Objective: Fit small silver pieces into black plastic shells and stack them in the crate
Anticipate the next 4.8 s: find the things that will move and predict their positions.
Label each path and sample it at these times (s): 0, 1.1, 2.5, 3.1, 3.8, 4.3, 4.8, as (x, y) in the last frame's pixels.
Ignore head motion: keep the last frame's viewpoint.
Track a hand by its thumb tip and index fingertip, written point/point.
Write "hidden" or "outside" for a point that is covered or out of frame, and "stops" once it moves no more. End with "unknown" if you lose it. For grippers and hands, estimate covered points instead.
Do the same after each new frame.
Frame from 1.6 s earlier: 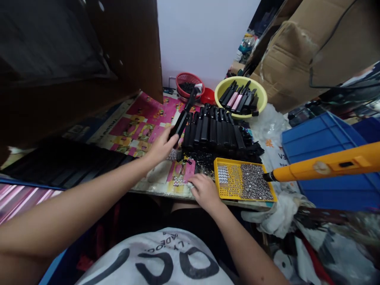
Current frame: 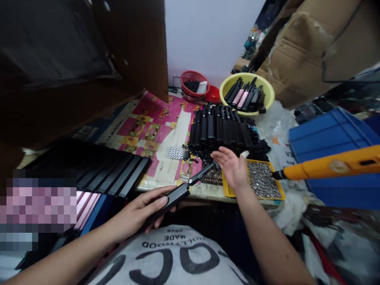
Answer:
black plastic shell: (171, 199) (50, 137) hidden hidden hidden hidden hidden
black plastic shell: hidden hidden (158, 185) (169, 190) (182, 194) (51, 150) hidden
left hand: (170, 199)/(177, 186) (87, 135)/(77, 131) (157, 178)/(168, 180) (168, 184)/(175, 196) (186, 206)/(193, 187) (66, 150)/(50, 145) (212, 129)/(202, 131)
right hand: (232, 156)/(212, 153) (199, 182)/(191, 178) (184, 175)/(184, 173) (187, 165)/(182, 157) (192, 160)/(178, 172) (201, 175)/(195, 173) (197, 178)/(193, 176)

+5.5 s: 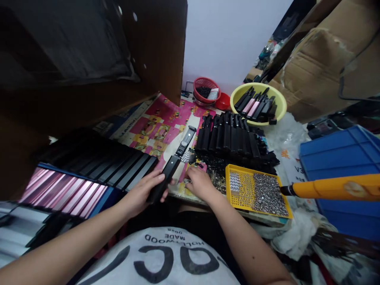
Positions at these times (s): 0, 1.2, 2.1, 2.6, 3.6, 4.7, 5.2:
black plastic shell: (166, 177) (173, 201) hidden hidden hidden hidden hidden
black plastic shell: hidden hidden hidden (204, 129) (165, 189) (178, 184) (191, 211)
left hand: (165, 177)/(169, 177) (171, 209)/(181, 189) unknown
right hand: (188, 182)/(186, 178) (225, 158)/(204, 156) (200, 179)/(195, 176) (200, 180)/(195, 178) (190, 168)/(190, 168) (195, 175)/(195, 166) (212, 168)/(189, 165)

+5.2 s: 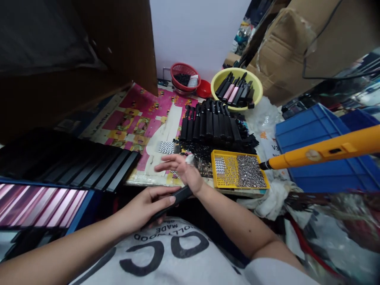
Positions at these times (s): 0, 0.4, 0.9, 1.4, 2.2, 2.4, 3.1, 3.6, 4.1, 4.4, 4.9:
black plastic shell: (177, 199) (106, 155) hidden hidden hidden hidden hidden hidden hidden hidden hidden
black plastic shell: (183, 129) (183, 129) (183, 129) (165, 129) (152, 172) (158, 173) (155, 188) (154, 182) hidden hidden hidden
black plastic shell: hidden hidden hidden hidden hidden hidden hidden hidden hidden (194, 117) (149, 148)
left hand: (173, 198)/(177, 188) (109, 163)/(101, 159) (181, 133)/(175, 134) (160, 127)/(167, 138) (155, 178)/(156, 173) (162, 181)/(160, 173) (155, 198)/(161, 179) (153, 185)/(151, 180) (174, 139)/(171, 138) (214, 125)/(203, 126) (151, 153)/(154, 156)
right hand: (192, 154)/(170, 155) (193, 154)/(182, 155) (186, 171)/(181, 169) (180, 171)/(176, 168) (171, 157)/(171, 156) (171, 156)/(171, 155) (215, 140)/(194, 140) (176, 154)/(162, 158) (185, 171)/(179, 165) (184, 168)/(179, 167) (176, 174)/(172, 171)

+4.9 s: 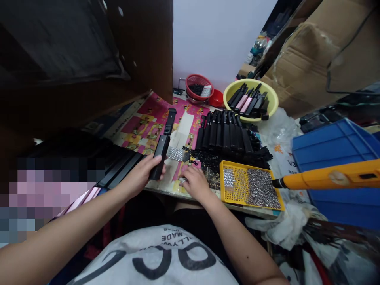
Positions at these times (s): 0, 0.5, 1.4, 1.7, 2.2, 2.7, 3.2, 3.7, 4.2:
black plastic shell: (160, 154) (155, 185) (162, 191) (174, 196) (97, 155) hidden hidden hidden hidden
black plastic shell: hidden hidden hidden hidden hidden (203, 131) (202, 129) (166, 180) (168, 187)
left hand: (162, 160)/(165, 162) (154, 178)/(166, 182) (159, 202)/(168, 182) (176, 205)/(185, 183) (107, 157)/(98, 149) (210, 140)/(206, 139) (200, 129)/(200, 133) (166, 177)/(172, 182) (167, 181)/(175, 190)
right hand: (183, 182)/(180, 178) (181, 171)/(181, 171) (221, 146)/(205, 143) (182, 160)/(162, 171) (178, 198)/(174, 180) (191, 184)/(188, 177) (196, 182)/(192, 179) (192, 180)/(192, 176) (190, 166)/(191, 167)

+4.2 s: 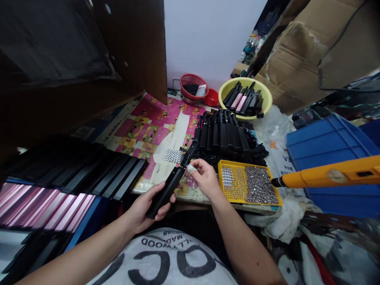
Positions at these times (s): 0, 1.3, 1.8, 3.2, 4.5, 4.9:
black plastic shell: (167, 191) (177, 199) hidden hidden hidden hidden
black plastic shell: hidden hidden hidden (159, 185) (176, 201) (117, 163)
left hand: (166, 184)/(174, 193) (176, 207)/(178, 194) (168, 153)/(165, 146) (157, 178)/(168, 183) (181, 211)/(185, 191) (132, 166)/(128, 157)
right hand: (189, 167)/(190, 169) (196, 163)/(182, 170) (187, 191)/(182, 183) (186, 177)/(186, 177) (195, 162)/(175, 167) (189, 189)/(185, 181)

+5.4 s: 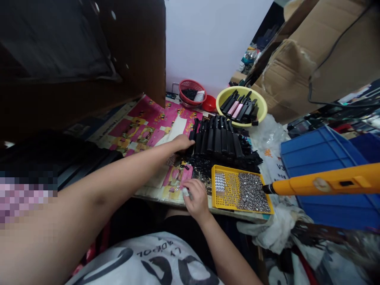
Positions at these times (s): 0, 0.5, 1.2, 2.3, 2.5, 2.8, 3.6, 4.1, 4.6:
black plastic shell: (192, 140) (185, 154) (171, 185) (163, 209) (172, 212) (153, 196) hidden hidden hidden
black plastic shell: hidden hidden hidden hidden hidden hidden hidden (212, 138) (176, 142)
right hand: (186, 192)/(182, 185) (182, 189)/(179, 186) (189, 170)/(189, 169) (219, 158)/(196, 159) (183, 170)/(165, 183) (189, 171)/(176, 174) (185, 187)/(181, 183) (191, 183)/(187, 181) (180, 191)/(177, 187)

